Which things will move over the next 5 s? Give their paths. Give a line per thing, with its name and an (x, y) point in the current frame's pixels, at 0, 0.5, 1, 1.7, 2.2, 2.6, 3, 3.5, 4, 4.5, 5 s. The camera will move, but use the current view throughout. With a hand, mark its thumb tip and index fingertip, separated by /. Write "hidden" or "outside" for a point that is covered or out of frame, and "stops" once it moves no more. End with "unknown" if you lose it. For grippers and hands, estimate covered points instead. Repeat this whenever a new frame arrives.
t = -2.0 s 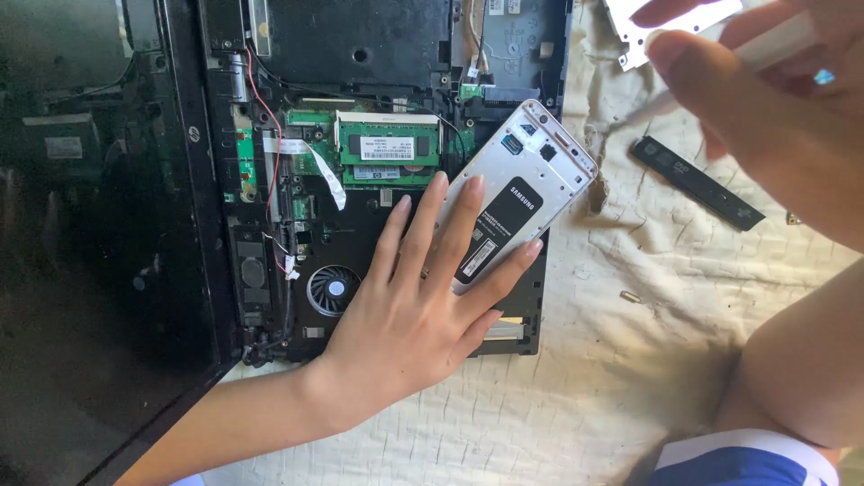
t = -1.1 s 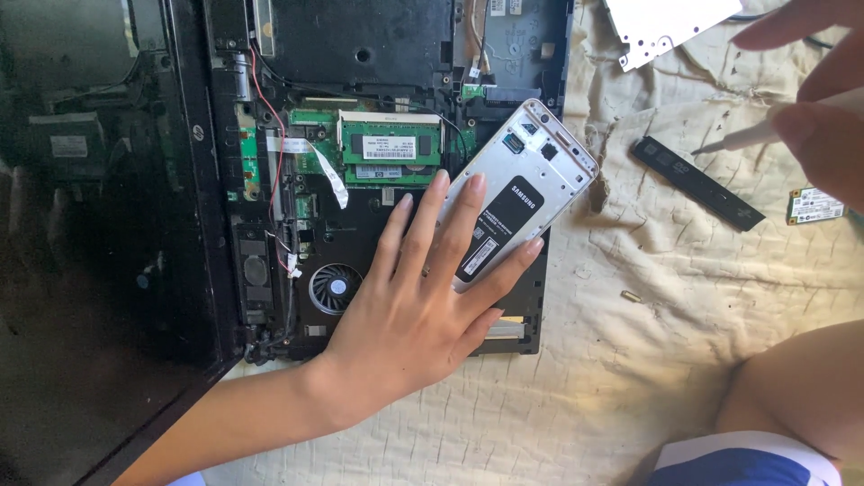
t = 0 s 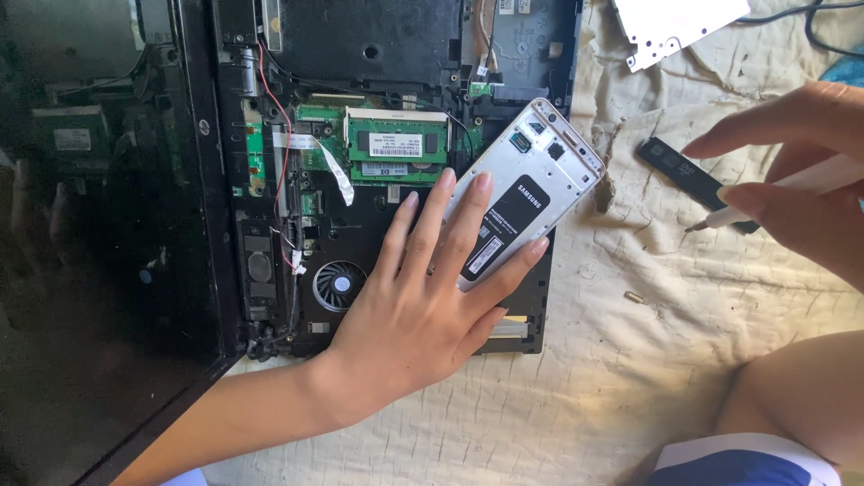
white precision screwdriver: (790, 188) (793, 200) (796, 205) (800, 207) (802, 207) (802, 206) (803, 207) (801, 209) (798, 208) (777, 213) (782, 219)
right hand: (741, 203)/(712, 149) (748, 206)/(713, 162) (752, 210)/(712, 171) (759, 213)/(711, 170) (763, 209)/(714, 170) (763, 210)/(716, 169) (761, 212)/(715, 173) (758, 215)/(713, 176) (757, 215)/(710, 180) (736, 215)/(699, 190) (757, 219)/(703, 183)

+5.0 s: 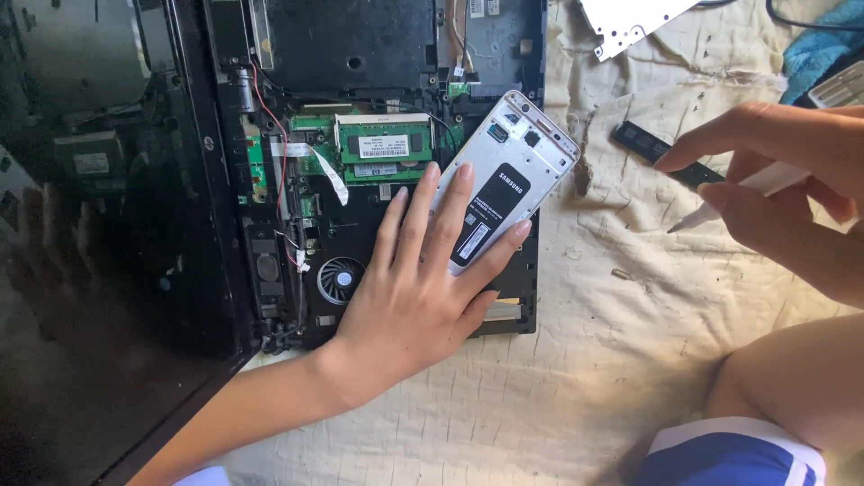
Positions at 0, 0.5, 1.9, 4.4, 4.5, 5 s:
white precision screwdriver: (749, 190) (740, 173) (737, 153) (727, 109) (685, 128) (598, 128)
right hand: (727, 192)/(674, 161) (732, 181)/(678, 149) (699, 140)/(677, 116) (723, 118)/(679, 113) (692, 125)/(663, 110) (579, 133)/(589, 119)

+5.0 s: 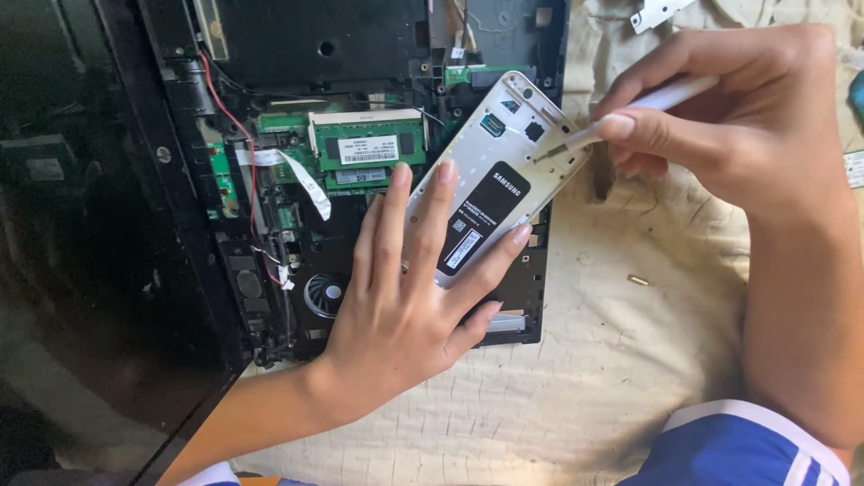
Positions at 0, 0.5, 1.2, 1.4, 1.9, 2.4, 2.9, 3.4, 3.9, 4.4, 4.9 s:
white precision screwdriver: (628, 116) (619, 116) (617, 116) (617, 116) (625, 121) (613, 164) (607, 179) (596, 170) (594, 180) (591, 163) (582, 167)
left hand: (503, 295)/(524, 227) (502, 296)/(524, 228) (503, 296)/(524, 227) (503, 296)/(523, 227) (508, 286)/(523, 222) (509, 279)/(520, 222) (511, 291)/(520, 227) (510, 290)/(520, 225) stops
right hand: (604, 122)/(617, 104) (594, 127)/(608, 107) (594, 129)/(605, 106) (592, 130)/(604, 106) (590, 132)/(600, 109) (560, 140)/(591, 167) (532, 155)/(558, 128) (575, 157)/(565, 144) (570, 169)/(564, 151) (559, 153)/(558, 126) (566, 164)/(563, 126)

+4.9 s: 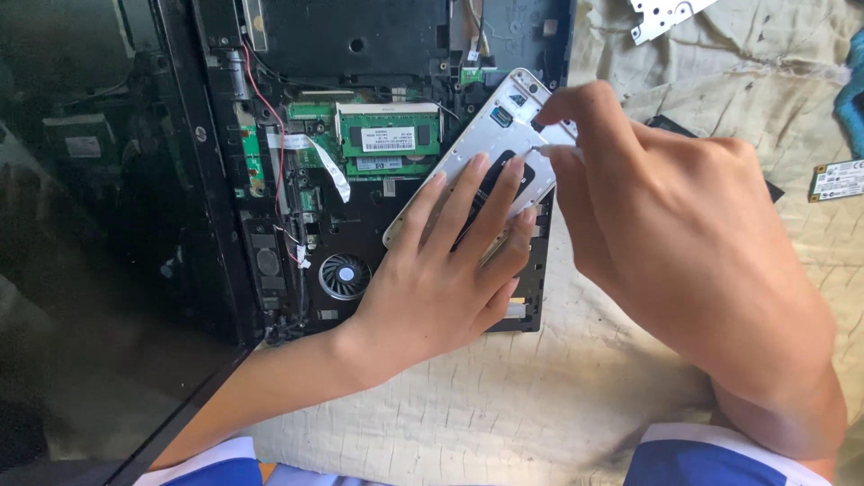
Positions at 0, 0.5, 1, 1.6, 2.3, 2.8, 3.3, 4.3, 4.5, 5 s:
white precision screwdriver: (587, 155) (584, 176) (573, 134) (656, 149) (691, 215) (692, 272) (608, 267) (602, 256) (598, 240) (615, 248)
left hand: (510, 276)/(525, 209) (509, 278)/(528, 208) (507, 270)/(525, 205) (507, 278)/(527, 209) (505, 283)/(529, 215) (528, 279)/(521, 238) (503, 253)/(503, 234) (515, 248)/(477, 190) (522, 257)/(478, 182) (490, 386)/(484, 394)
right hand: (573, 152)/(572, 117) (566, 160)/(568, 131) (567, 141)/(544, 119) (622, 148)/(616, 87) (686, 211)/(663, 185) (639, 264)/(632, 253) (561, 258)/(556, 242) (556, 247)/(545, 229) (559, 240)/(543, 221) (580, 242)/(572, 237)

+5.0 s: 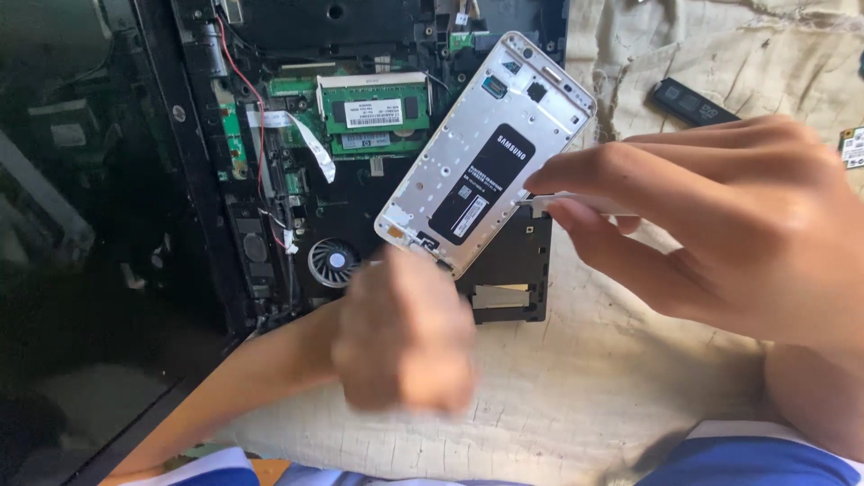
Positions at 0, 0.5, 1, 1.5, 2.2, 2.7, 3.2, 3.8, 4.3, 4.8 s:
white precision screwdriver: (601, 205) (495, 216) (507, 197) (506, 194) (505, 193) (497, 185) (558, 175) (528, 192) (497, 218) (497, 221)
left hand: (474, 359)/(466, 367) (476, 454)/(428, 440) (473, 378)/(422, 382) (409, 261)/(393, 279) (386, 224)/(383, 196) (383, 223)/(380, 199) (376, 221)/(384, 197) (392, 226)/(383, 195) (417, 243)/(411, 227) (409, 236)/(406, 232)
right hand: (564, 203)/(554, 196) (463, 228)/(453, 222) (493, 190)/(485, 191) (486, 194)/(475, 192) (485, 198)/(470, 193) (480, 189)/(466, 179) (533, 168)/(535, 148) (506, 192)/(504, 181) (486, 218)/(477, 209) (482, 224)/(471, 212)

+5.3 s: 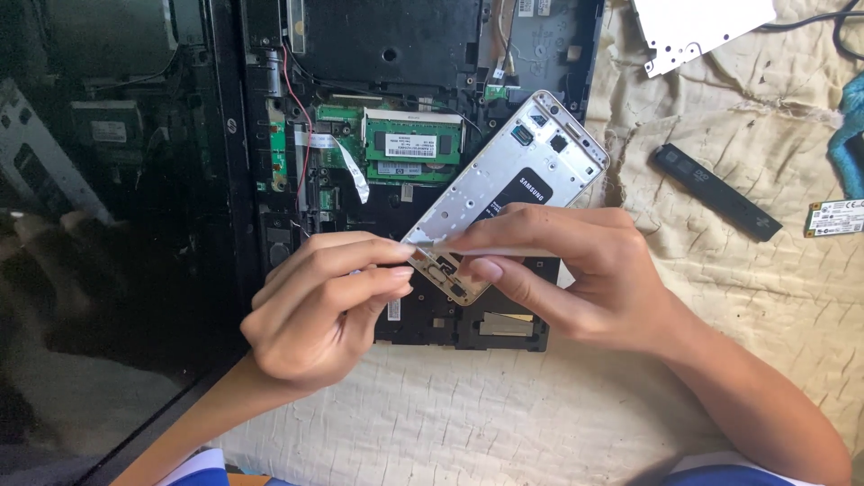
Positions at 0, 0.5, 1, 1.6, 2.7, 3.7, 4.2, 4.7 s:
white precision screwdriver: (499, 250) (483, 271) (483, 278) (479, 280) (477, 285) (474, 288) stops
left hand: (410, 279)/(401, 275) (400, 278)/(386, 277) (396, 281)/(388, 272) (397, 291)/(389, 281) (401, 302)/(391, 295) (400, 314)/(395, 308) (403, 319)/(400, 309) (405, 321)/(402, 307)
right hand: (479, 274)/(462, 254) (476, 293)/(445, 259) (477, 299)/(445, 267) (478, 302)/(447, 271) (473, 294)/(438, 280) (467, 300)/(440, 298) stops

